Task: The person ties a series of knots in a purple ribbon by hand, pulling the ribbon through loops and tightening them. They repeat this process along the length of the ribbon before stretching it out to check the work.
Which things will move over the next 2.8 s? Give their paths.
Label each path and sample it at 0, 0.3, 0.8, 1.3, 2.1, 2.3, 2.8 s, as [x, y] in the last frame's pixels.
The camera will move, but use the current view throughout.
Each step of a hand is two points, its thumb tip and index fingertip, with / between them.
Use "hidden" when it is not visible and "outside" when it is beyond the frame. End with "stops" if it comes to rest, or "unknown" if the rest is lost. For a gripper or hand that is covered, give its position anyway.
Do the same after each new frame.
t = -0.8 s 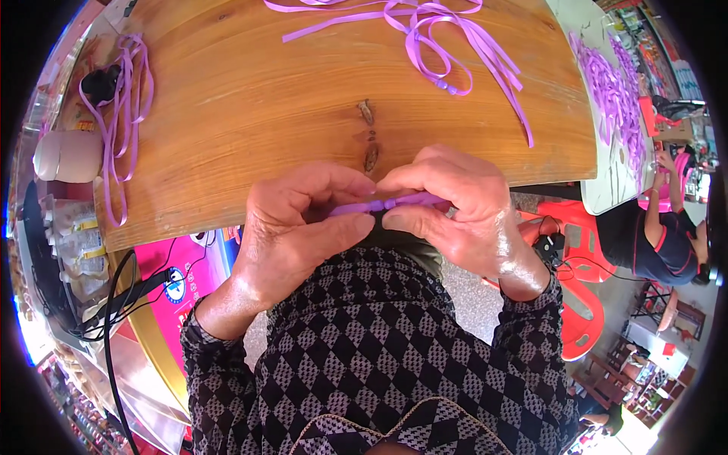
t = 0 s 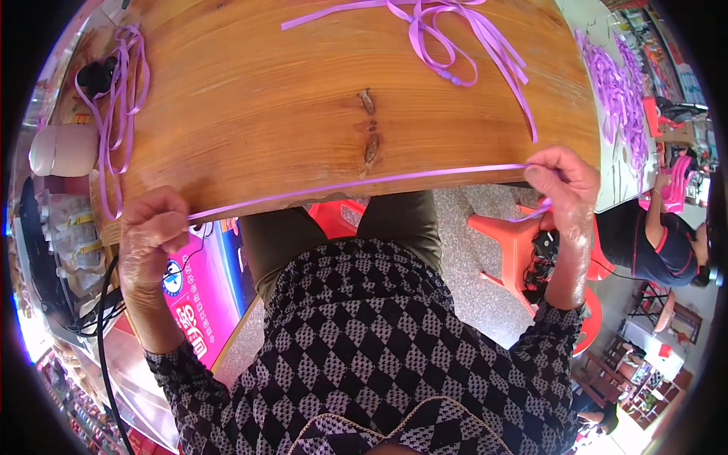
purple ribbon: [358, 183] [358, 193] [354, 179] [363, 172] [353, 218] [359, 204] [390, 216]
left hand: [180, 220]/[183, 221] [158, 244]/[166, 247] [116, 224]/[118, 197] [117, 203]/[125, 192] [124, 216]/[129, 200] [117, 219]/[122, 197] [118, 204]/[114, 212]
right hand: [530, 173]/[531, 167] [549, 159]/[550, 154] [590, 175]/[591, 171] [598, 194]/[594, 190] [585, 195]/[580, 175] [586, 197]/[580, 177] [563, 198]/[564, 186]

